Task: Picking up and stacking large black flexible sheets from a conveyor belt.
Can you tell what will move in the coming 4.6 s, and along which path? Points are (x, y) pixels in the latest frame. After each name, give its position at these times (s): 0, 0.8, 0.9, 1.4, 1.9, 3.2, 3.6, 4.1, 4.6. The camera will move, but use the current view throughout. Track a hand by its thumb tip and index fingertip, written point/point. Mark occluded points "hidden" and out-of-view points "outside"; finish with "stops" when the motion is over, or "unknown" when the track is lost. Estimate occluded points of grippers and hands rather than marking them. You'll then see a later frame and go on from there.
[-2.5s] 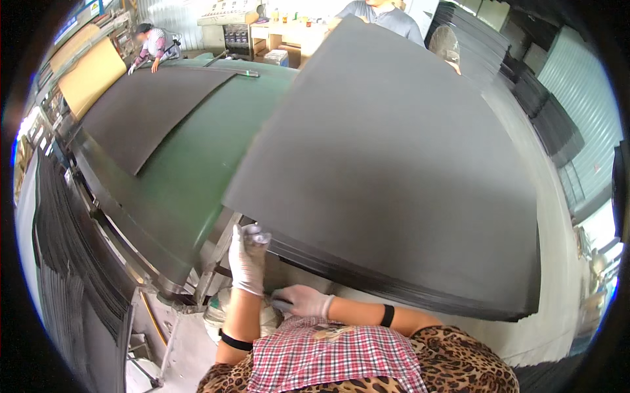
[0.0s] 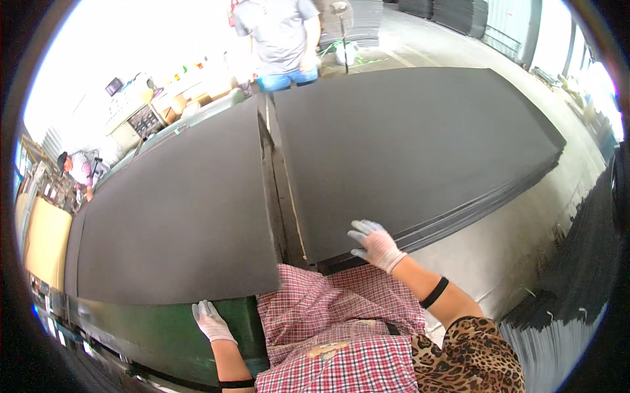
large black flexible sheet: (182, 211) (118, 211) (118, 211) (118, 211) (118, 211) (118, 211) hidden hidden hidden
large black flexible sheet: (418, 152) (403, 125) (402, 121) (347, 151) (234, 204) (153, 203) (192, 212) (55, 270) (55, 270)
large black flexible sheet: hidden hidden hidden hidden hidden (437, 125) (437, 125) (404, 122) (414, 112)
left hand: (202, 305)/(198, 301) (333, 227)/(328, 221) (332, 225)/(329, 230) (228, 273)/(227, 264) (235, 310)/(244, 301) (279, 304)/(272, 288) (222, 304)/(229, 301) (234, 304)/(236, 296) (331, 214)/(326, 217)
right hand: (354, 252)/(350, 233) (375, 235)/(371, 225) (388, 257)/(385, 247) (493, 193)/(478, 191) (440, 230)/(431, 222) (342, 270)/(333, 264) (325, 275)/(319, 255) (363, 213)/(361, 204) (401, 247)/(398, 240)

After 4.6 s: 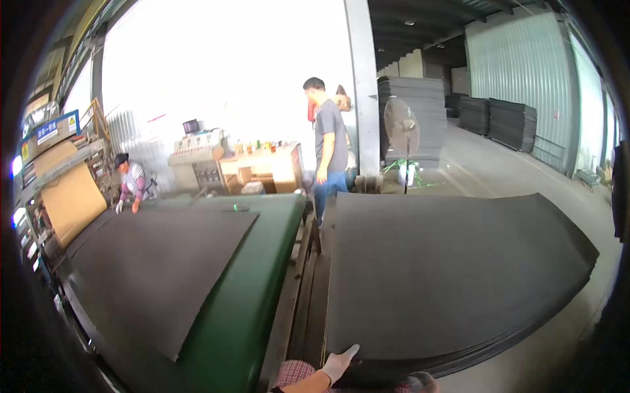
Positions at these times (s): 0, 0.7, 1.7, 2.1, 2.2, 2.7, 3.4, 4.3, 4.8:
large black flexible sheet: (458, 270) (270, 320) (211, 303) (170, 308) (159, 308) (224, 302) (97, 271) stops
large black flexible sheet: hidden hidden hidden (431, 314) (431, 314) (431, 314) (444, 279) (328, 311) (263, 318)
left hand: (358, 341)/(353, 342) (144, 349)/(158, 345) (224, 358)/(234, 353) (283, 383)/(290, 377) (263, 373)/(270, 373) (224, 370)/(229, 375) (322, 368)/(322, 356) (211, 359)/(216, 354) (259, 392)/(277, 392)
right hand: (413, 381)/(413, 374) (536, 334)/(524, 333) (431, 361)/(420, 356) (354, 368)/(352, 361) (367, 368)/(360, 363) (335, 383)/(331, 365) (435, 290)/(435, 285) unknown

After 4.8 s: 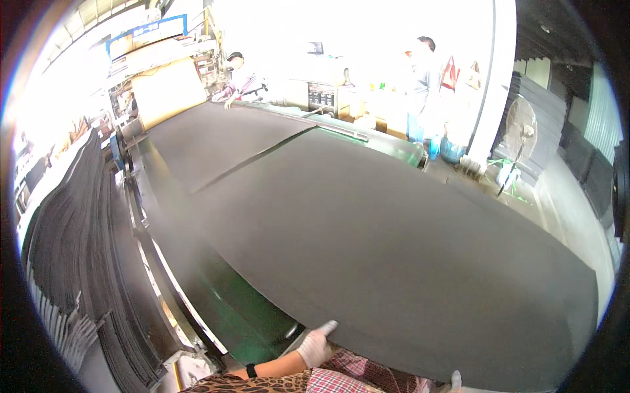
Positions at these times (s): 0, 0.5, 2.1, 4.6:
large black flexible sheet: (389, 251) (357, 224) (338, 206) (338, 206)
large black flexible sheet: hidden hidden (511, 301) (357, 218)
left hand: (323, 321)/(336, 326) (327, 307)/(348, 308) (297, 307)/(300, 302) (343, 302)/(359, 297)
right hand: (462, 372)/(456, 363) (443, 352)/(453, 342) (425, 342)/(433, 327) (437, 333)/(427, 321)

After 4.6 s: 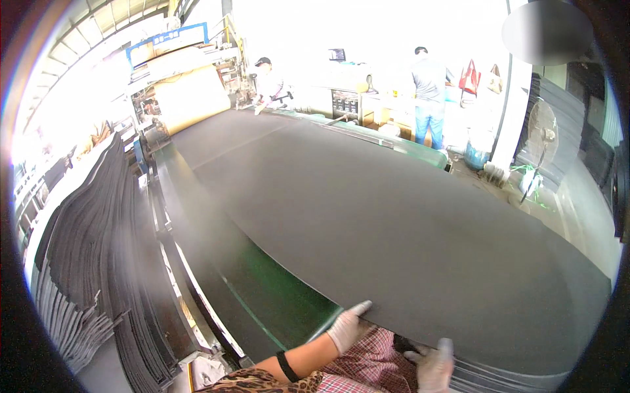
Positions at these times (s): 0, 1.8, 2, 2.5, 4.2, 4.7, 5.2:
large black flexible sheet: (379, 226) (379, 183) (379, 183) (379, 183) (379, 183) hidden hidden
large black flexible sheet: hidden (535, 291) (539, 296) (526, 285) (337, 218) (345, 225) (236, 141)
left hand: (362, 309)/(378, 304) (452, 314)/(449, 312) (449, 313)/(447, 315) (413, 312)/(415, 309) (366, 312)/(380, 312) (352, 312)/(354, 317) (326, 304)/(329, 297)
right hand: (453, 341)/(444, 330) (492, 332)/(494, 326) (464, 375)/(467, 367) (521, 365)/(515, 358) (465, 340)/(464, 332) (389, 359)/(395, 346) (443, 348)/(448, 337)

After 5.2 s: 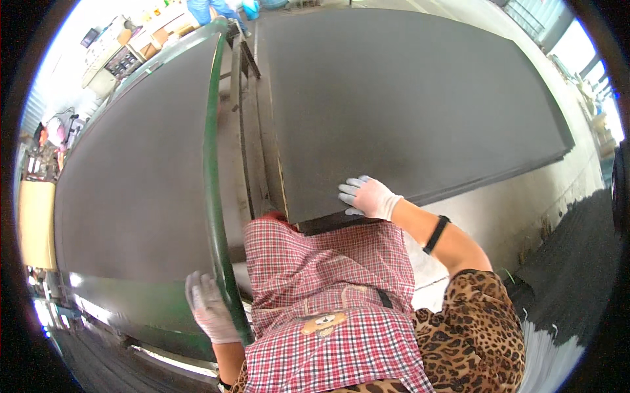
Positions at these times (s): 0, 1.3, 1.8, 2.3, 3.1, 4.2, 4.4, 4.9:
large black flexible sheet: (413, 103) (371, 100) (179, 218) (141, 200) (178, 172) (50, 212) stops
large black flexible sheet: hidden hidden hidden hidden (456, 112) (426, 81) (423, 91) (212, 180)
left hand: (196, 289)/(195, 275) (226, 253)/(226, 241) (177, 300)/(183, 287) (186, 251)/(198, 241) (206, 271)/(214, 271) (322, 181)/(321, 178) (351, 201)/(343, 181) (122, 306)/(130, 291)
right hand: (350, 208)/(344, 193) (514, 181)/(498, 170) (401, 248)/(395, 232) (428, 196)/(411, 188) (320, 257)/(311, 230) (432, 201)/(418, 200) (477, 160)/(466, 157) (513, 200)/(500, 193)

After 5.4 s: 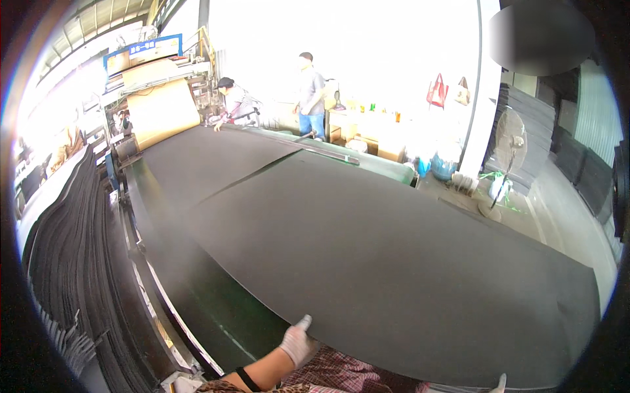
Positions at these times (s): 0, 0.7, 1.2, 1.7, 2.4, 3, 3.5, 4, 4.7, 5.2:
large black flexible sheet: (389, 260) (363, 237) (351, 230) (316, 231) (276, 186) (276, 186) (276, 186) (276, 186) (276, 186) hidden
large black flexible sheet: hidden hidden (543, 306) (543, 306) (514, 281) (488, 287) (393, 277) (420, 263) (369, 242) (394, 255)
left hand: (309, 315)/(324, 317) (319, 303)/(332, 302) (325, 322)/(339, 322) (308, 319)/(306, 315) (452, 331)/(446, 320) (388, 320)/(386, 320) (298, 325)/(302, 322) (315, 309)/(324, 307) (350, 328)/(365, 328) (335, 322)/(341, 326)
right hand: (503, 372)/(495, 367) (495, 354)/(489, 348) (464, 354)/(453, 350) (416, 374)/(426, 352) (470, 355)/(476, 343) (506, 368)/(499, 362) (483, 390)/(480, 382) (443, 351)/(440, 348) (458, 343)/(451, 344) (425, 351)/(422, 343)

